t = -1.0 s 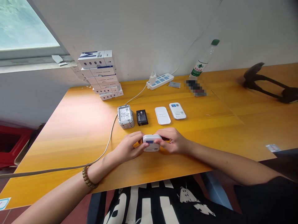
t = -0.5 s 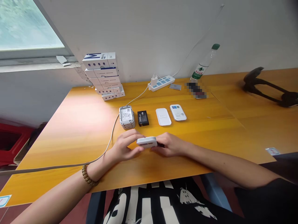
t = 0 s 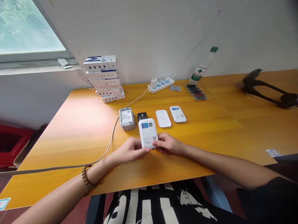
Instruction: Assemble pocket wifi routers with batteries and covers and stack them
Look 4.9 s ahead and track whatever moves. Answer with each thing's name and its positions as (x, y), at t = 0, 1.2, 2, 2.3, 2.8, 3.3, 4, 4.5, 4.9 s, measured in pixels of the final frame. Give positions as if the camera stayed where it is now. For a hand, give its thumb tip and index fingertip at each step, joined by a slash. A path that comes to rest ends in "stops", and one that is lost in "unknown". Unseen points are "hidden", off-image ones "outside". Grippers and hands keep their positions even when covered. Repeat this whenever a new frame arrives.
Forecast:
white pocket wifi router: (148, 133) (180, 112) (177, 112) stops
white pocket wifi router: (127, 117) (127, 117) (127, 118) (127, 118) (148, 151) (150, 147) (151, 145) stops
black battery: (142, 116) (142, 116) (142, 116) (142, 116) (142, 120) (149, 136) (147, 139) (148, 144) (150, 145)
left hand: (152, 150)/(144, 157) (131, 124)/(127, 115) (133, 126)/(128, 109) (132, 126)/(127, 110) (154, 172)/(155, 142) (151, 163)/(148, 132) (152, 161)/(149, 129) (153, 158)/(151, 135) (153, 160)/(149, 141)
right hand: (152, 143)/(157, 149) (181, 121)/(173, 102) (179, 123)/(172, 103) (171, 113)/(166, 97) (144, 127)/(137, 116) (154, 146)/(149, 134) (152, 146)/(144, 140) (157, 154)/(142, 139) (160, 147)/(149, 141)

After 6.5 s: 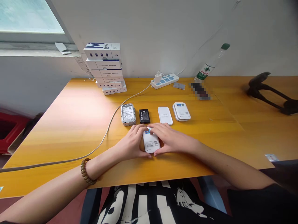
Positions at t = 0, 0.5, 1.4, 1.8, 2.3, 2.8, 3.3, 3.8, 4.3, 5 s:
white pocket wifi router: (151, 141) (151, 141) (149, 140) (148, 131) (148, 131) (152, 142) (148, 130) (182, 105) (183, 108) (184, 109)
white router back cover: (151, 141) (151, 140) (150, 144) (148, 131) (148, 131) (153, 142) (148, 130) (182, 105) (183, 108) (184, 109)
left hand: (151, 158)/(150, 129) (150, 155)/(151, 130) (145, 141)/(146, 141) (146, 136)/(143, 138) (148, 138)/(143, 146) (150, 151)/(143, 152) (149, 136)/(144, 144) (135, 123)/(136, 122) (133, 119)/(126, 104) (135, 123)/(129, 107)
right hand: (153, 155)/(146, 133) (151, 152)/(147, 132) (151, 143)/(153, 143) (148, 143)/(149, 143) (150, 131)/(149, 126) (151, 132)/(151, 134) (145, 150)/(145, 115) (181, 115)/(176, 95) (183, 118)/(178, 99) (177, 106)/(174, 85)

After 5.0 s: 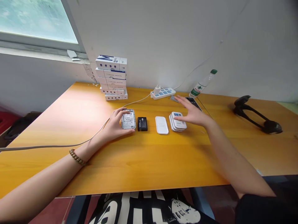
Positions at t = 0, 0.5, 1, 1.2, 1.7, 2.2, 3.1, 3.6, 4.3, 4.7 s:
white pocket wifi router: (129, 119) (145, 150) (147, 150) (148, 149) (147, 147) (149, 147) (149, 148) (148, 147) (148, 145) (145, 150)
black battery: (142, 123) (143, 125) (148, 147) (149, 146) (148, 147) (150, 146) (146, 150) hidden hidden hidden
white router back cover: (162, 125) (162, 125) (162, 125) (162, 125) (162, 125) (159, 125) (151, 139) (148, 146) (148, 145) (145, 150)
left hand: (133, 129)/(129, 114) (147, 171)/(150, 141) (146, 166)/(147, 134) (146, 165)/(150, 133) (148, 162)/(150, 137) (146, 165)/(150, 136) (145, 163)/(146, 141) (145, 164)/(144, 141) (144, 157)/(143, 145) (142, 139)/(138, 144)
right hand: (173, 117)/(171, 98) (142, 131)/(137, 121) (148, 156)/(144, 142) (147, 156)/(143, 145) (143, 170)/(141, 145) (156, 134)/(155, 123) (152, 144)/(148, 128) (149, 147)/(144, 137) (147, 133)/(149, 140) (145, 139)/(148, 145)

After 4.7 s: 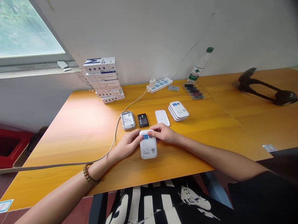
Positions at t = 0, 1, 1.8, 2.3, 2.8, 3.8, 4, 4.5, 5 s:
white pocket wifi router: (148, 144) (144, 132) (143, 146) (181, 105) (180, 108) stops
white pocket wifi router: (128, 120) (128, 120) (128, 120) (128, 120) (129, 121) (150, 145) stops
black battery: (143, 120) (143, 120) (143, 120) (143, 120) (143, 120) (143, 121) (142, 120) (146, 120) (150, 138)
white router back cover: (148, 144) (144, 132) (143, 146) (181, 106) (180, 108) stops
left hand: (144, 134)/(141, 140) (145, 137)/(147, 143) (139, 126)/(140, 137) (130, 121)/(129, 119) (135, 129)/(130, 113) (149, 167)/(151, 137) (147, 161)/(148, 137) (148, 161)/(146, 138) (149, 158)/(146, 131)
right hand: (146, 134)/(151, 140) (146, 137)/(145, 114) (146, 161)/(136, 129) (185, 117)/(174, 98) (185, 117)/(174, 100) (145, 129)/(138, 119) (145, 127)/(137, 119) (147, 127)/(141, 117) (153, 149)/(146, 139)

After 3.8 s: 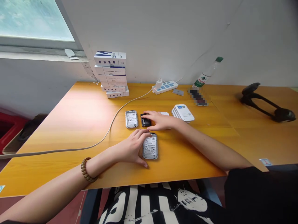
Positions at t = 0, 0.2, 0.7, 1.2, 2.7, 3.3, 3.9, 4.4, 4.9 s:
white pocket wifi router: (150, 146) (150, 145) (152, 145) (152, 145) (152, 143) (151, 144) (151, 142) (152, 143) (153, 141)
black battery: (146, 121) (145, 120) (149, 120) (152, 139) (151, 141) (149, 145) hidden hidden hidden
white router back cover: (164, 114) (164, 114) (164, 114) (164, 114) (165, 122) (154, 133) (152, 141) (153, 142) (155, 140)
left hand: (148, 168)/(152, 138) (146, 162)/(149, 138) (147, 162)/(148, 138) (149, 159)/(148, 131) (146, 158)/(150, 138) (147, 157)/(149, 127) (147, 156)/(150, 128) (149, 157)/(151, 130) (150, 155)/(153, 137)
right hand: (147, 129)/(141, 118) (147, 127)/(140, 118) (150, 128)/(144, 116) (153, 150)/(147, 139) (165, 133)/(154, 116) (156, 146)/(155, 127) (154, 157)/(147, 138) (153, 157)/(148, 140) (153, 130)/(155, 135)

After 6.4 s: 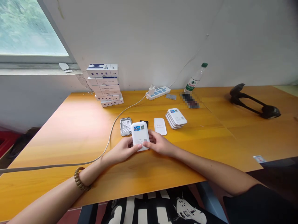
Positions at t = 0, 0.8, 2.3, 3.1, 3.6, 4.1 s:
white pocket wifi router: (141, 136) (145, 146) (178, 115) stops
white pocket wifi router: (126, 126) (126, 126) (132, 128) (139, 133) stops
black battery: (145, 122) (145, 122) (145, 122) (143, 123) (139, 132) (140, 133)
white router back cover: (141, 136) (145, 146) (178, 115) stops
left hand: (144, 145)/(145, 144) (146, 154)/(138, 159) (135, 135)/(136, 128) (137, 144)/(135, 124) (140, 146)/(137, 124) (140, 146)/(140, 128)
right hand: (142, 144)/(139, 135) (150, 163)/(137, 132) (175, 118)/(170, 100) (145, 132)/(140, 122) (143, 141)/(137, 135) (151, 139)/(144, 132)

